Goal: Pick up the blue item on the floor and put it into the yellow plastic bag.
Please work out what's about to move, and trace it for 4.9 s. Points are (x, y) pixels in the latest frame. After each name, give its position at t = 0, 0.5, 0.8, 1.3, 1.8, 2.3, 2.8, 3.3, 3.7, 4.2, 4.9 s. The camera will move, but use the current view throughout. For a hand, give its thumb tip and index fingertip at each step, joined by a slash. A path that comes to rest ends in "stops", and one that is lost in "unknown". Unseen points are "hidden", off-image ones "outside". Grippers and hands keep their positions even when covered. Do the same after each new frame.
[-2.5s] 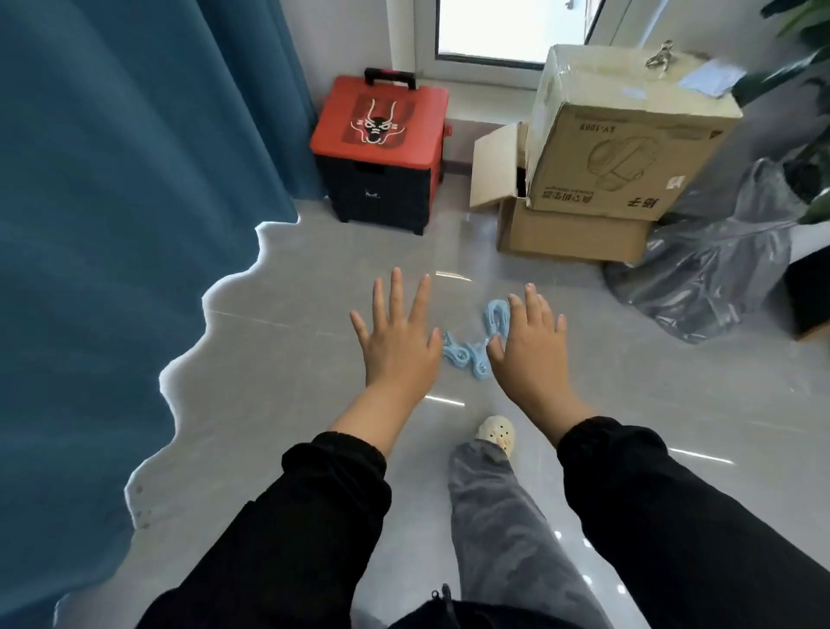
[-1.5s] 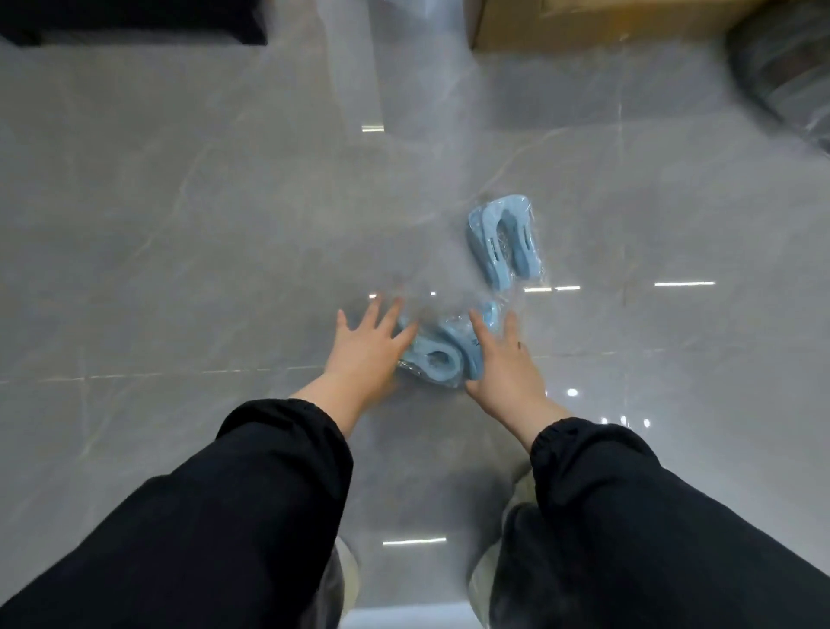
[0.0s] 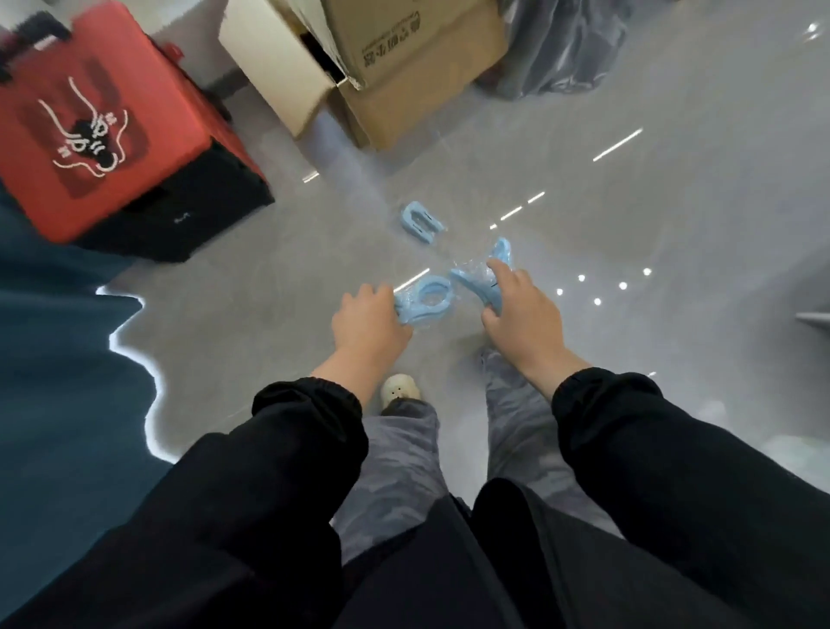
light blue plastic clip in wrapper: (423, 301) (726, 485) outside outside outside outside outside outside outside outside hidden
light blue plastic clip in wrapper: (484, 279) (699, 445) outside outside outside outside outside outside outside outside outside
left hand: (405, 321)/(386, 302) (617, 427)/(617, 396) outside outside outside outside outside outside outside outside outside
right hand: (491, 305)/(489, 262) (707, 484)/(735, 444) outside outside outside outside outside outside outside outside outside

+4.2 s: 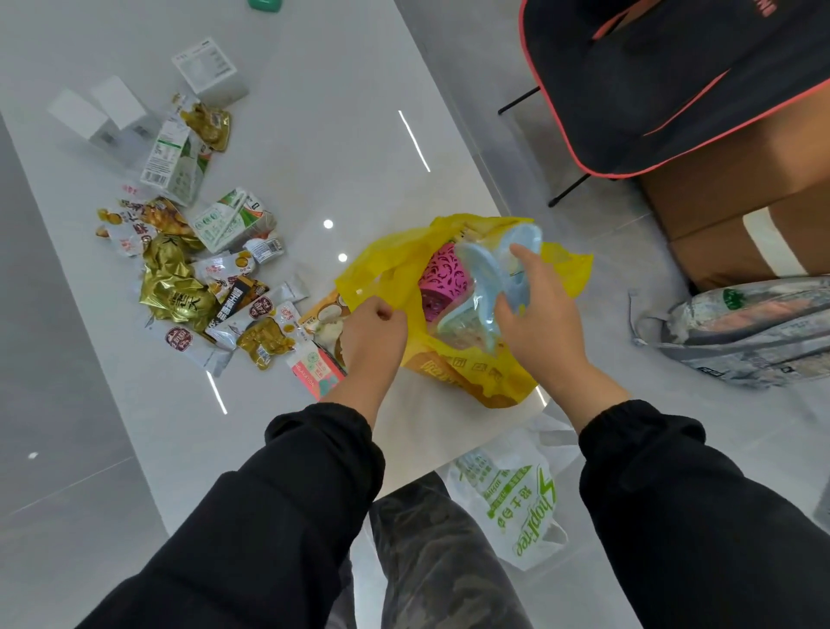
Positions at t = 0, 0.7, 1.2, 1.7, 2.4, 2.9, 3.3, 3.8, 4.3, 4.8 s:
light blue plastic clip in wrapper: (498, 275) (413, 302) (463, 307) (482, 305) (495, 314) (479, 338) hidden hidden hidden hidden
yellow plastic bag: (460, 309) (454, 311) (466, 316) (473, 317) (494, 294) (474, 299) stops
left hand: (393, 316)/(397, 318) (378, 318)/(382, 321) (425, 320)/(427, 250) (461, 318)/(463, 274) (463, 332)/(493, 309) (450, 309)/(452, 288) (426, 333)/(415, 271) (132, 594)/(51, 556) outside unknown
right hand: (499, 293)/(513, 243) (438, 295)/(402, 260) (539, 290)/(583, 306) (571, 300)/(560, 287) (628, 304)/(620, 297) (557, 305)/(567, 299) (487, 318)/(531, 254) (179, 550)/(161, 465) outside outside

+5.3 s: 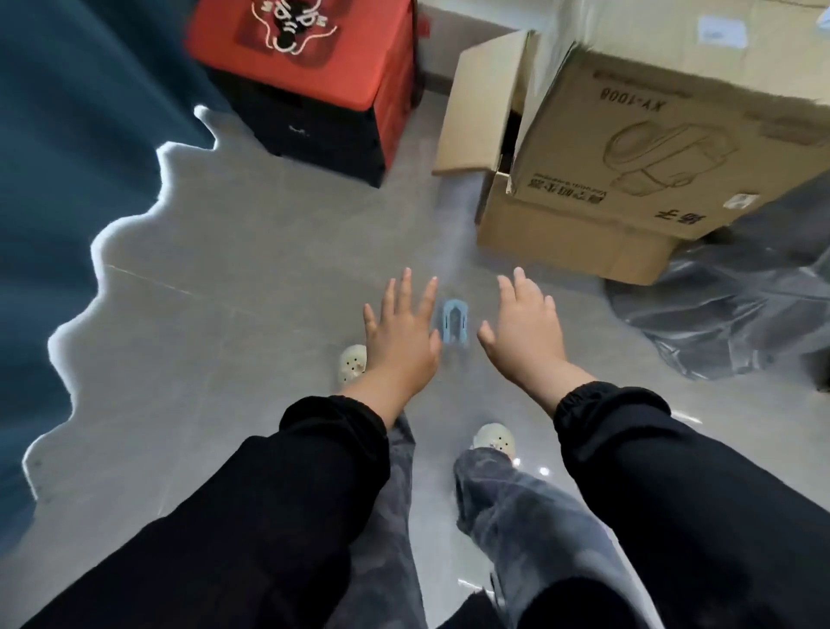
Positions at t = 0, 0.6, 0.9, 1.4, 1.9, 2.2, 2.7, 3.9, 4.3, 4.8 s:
light blue plastic clip in wrapper: (454, 322) (454, 320) (460, 322) (463, 333) (505, 595) outside outside outside outside outside
left hand: (435, 323)/(430, 270) (446, 314)/(437, 298) (458, 313)/(446, 307) (461, 335)/(464, 307) (485, 592)/(529, 577) outside outside outside outside outside
right hand: (485, 320)/(505, 275) (461, 312)/(472, 304) (465, 322)/(467, 313) (489, 352)/(502, 304) outside/(564, 610) outside outside outside outside outside

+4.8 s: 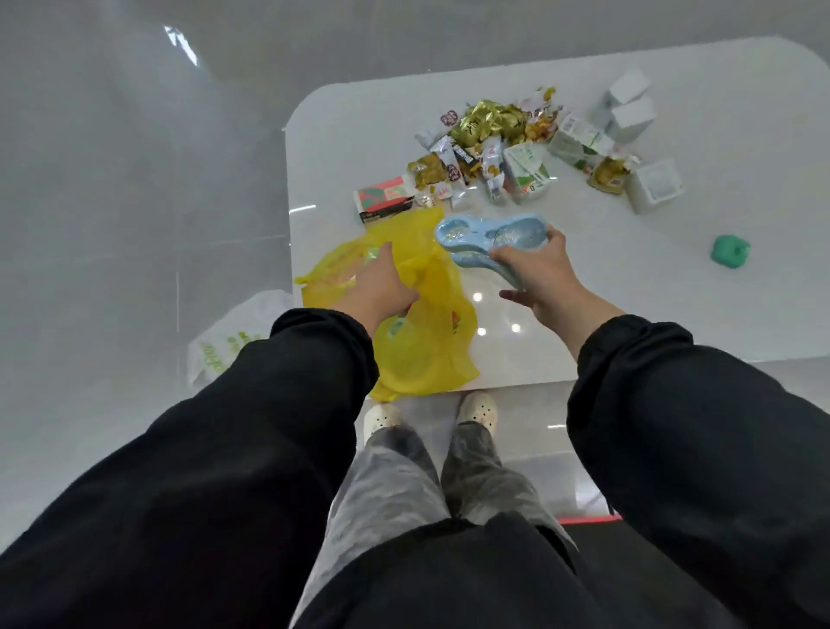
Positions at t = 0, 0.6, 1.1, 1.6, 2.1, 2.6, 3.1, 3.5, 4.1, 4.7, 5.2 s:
light blue plastic clip in wrapper: (490, 240) (378, 299) (364, 350) (394, 340) (394, 340) (394, 340) (394, 340) (394, 340) (394, 340) hidden hidden
yellow plastic bag: (409, 309) (392, 312) (395, 303) (393, 310) (402, 312) (424, 289) (423, 286) (411, 280) (406, 271) (418, 278) (462, 239)
left hand: (418, 293)/(388, 243) (297, 413)/(317, 410) (282, 390)/(297, 367) (283, 358)/(286, 343) (331, 324)/(332, 343) (337, 265)/(343, 274) (363, 309)/(360, 316) (325, 231)/(323, 228) (264, 262)/(275, 256) (380, 303)/(362, 268) (258, 362)/(215, 338)
right hand: (489, 251)/(533, 227) (392, 320)/(402, 252) (357, 343)/(375, 353) (395, 279)/(413, 249) (388, 277)/(411, 246) (441, 254)/(451, 243) (474, 238)/(471, 238) (447, 209)/(453, 216) (503, 188)/(503, 196) (424, 255)/(429, 229) (264, 309)/(268, 262)

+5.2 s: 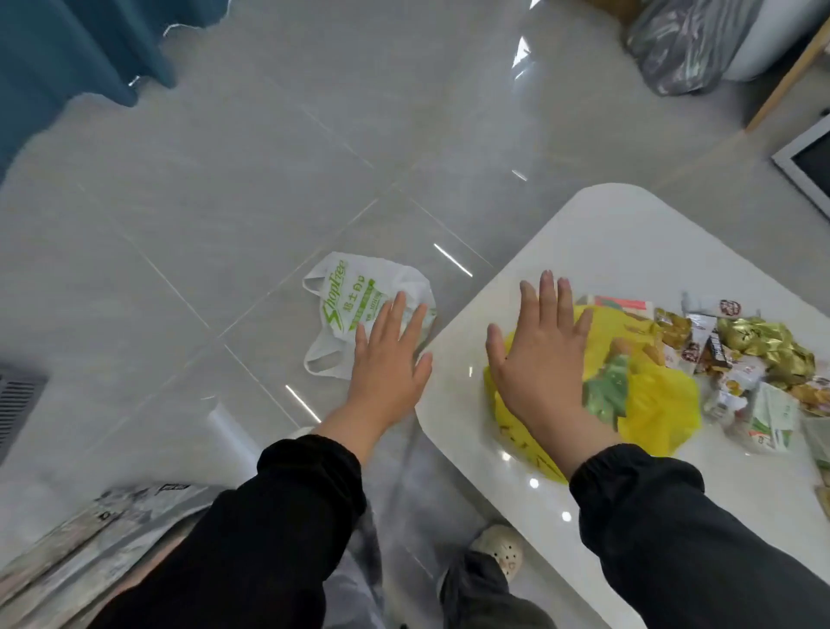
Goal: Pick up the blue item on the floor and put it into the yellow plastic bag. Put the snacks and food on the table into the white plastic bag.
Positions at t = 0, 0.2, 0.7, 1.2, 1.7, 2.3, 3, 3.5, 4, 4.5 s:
white plastic bag with green print: (363, 301) (363, 301) (363, 301) (363, 301) (313, 324) (286, 372) (622, 603) outside outside outside
left hand: (426, 347)/(418, 297) (316, 322)/(307, 278) (280, 329)/(273, 303) (331, 334)/(326, 310) (299, 313)/(291, 268) (277, 339)/(238, 352) (724, 523)/(696, 521) outside/(829, 531) (791, 527)/(775, 461) (812, 562)/(787, 497)
right hand: (496, 324)/(526, 289) (363, 299)/(399, 271) (317, 334)/(340, 310) (372, 339)/(369, 333) (335, 306)/(326, 308) (333, 358)/(351, 318) (783, 536)/(787, 494) outside outside outside

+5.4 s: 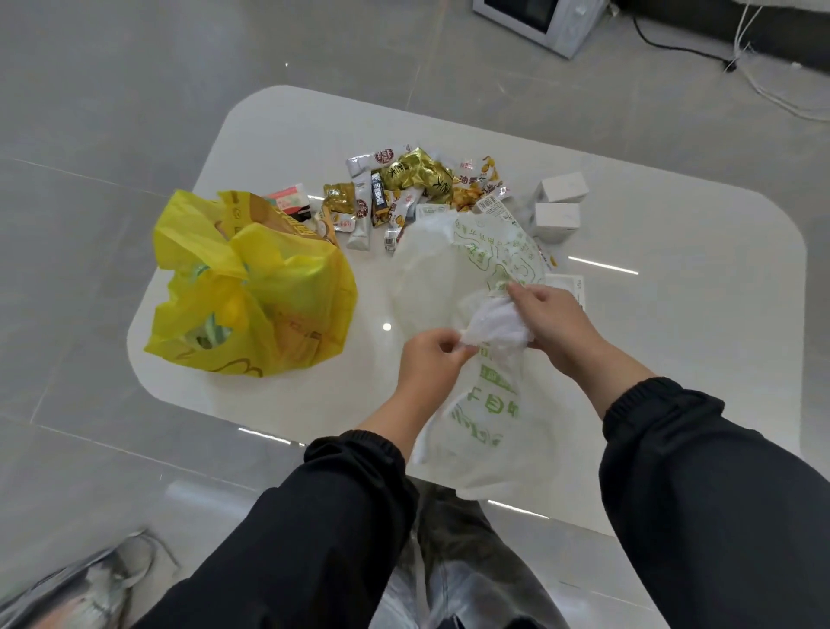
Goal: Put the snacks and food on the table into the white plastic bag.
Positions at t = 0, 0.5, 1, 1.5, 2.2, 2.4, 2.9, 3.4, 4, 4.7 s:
white plastic bag with green print: (482, 350) (457, 371) (450, 414) (483, 388) (447, 423) (447, 380) (442, 368) (432, 369) (443, 381) (452, 395)
left hand: (474, 344)/(468, 354) (383, 320)/(381, 335) (371, 311)/(385, 255) (417, 333)/(415, 343) (383, 321)/(353, 328) (375, 311)/(352, 317) (368, 315)/(357, 316) (385, 311)/(367, 294) (370, 333)/(387, 326) (419, 369)/(415, 346)
right hand: (503, 283)/(497, 306) (523, 348)/(515, 349) (498, 304)/(500, 309) (485, 298)/(510, 251) (497, 328)/(497, 335) (473, 302)/(489, 272) (511, 321)/(515, 330) (443, 332)/(433, 299) (467, 309)/(462, 311) (439, 353)/(438, 313)

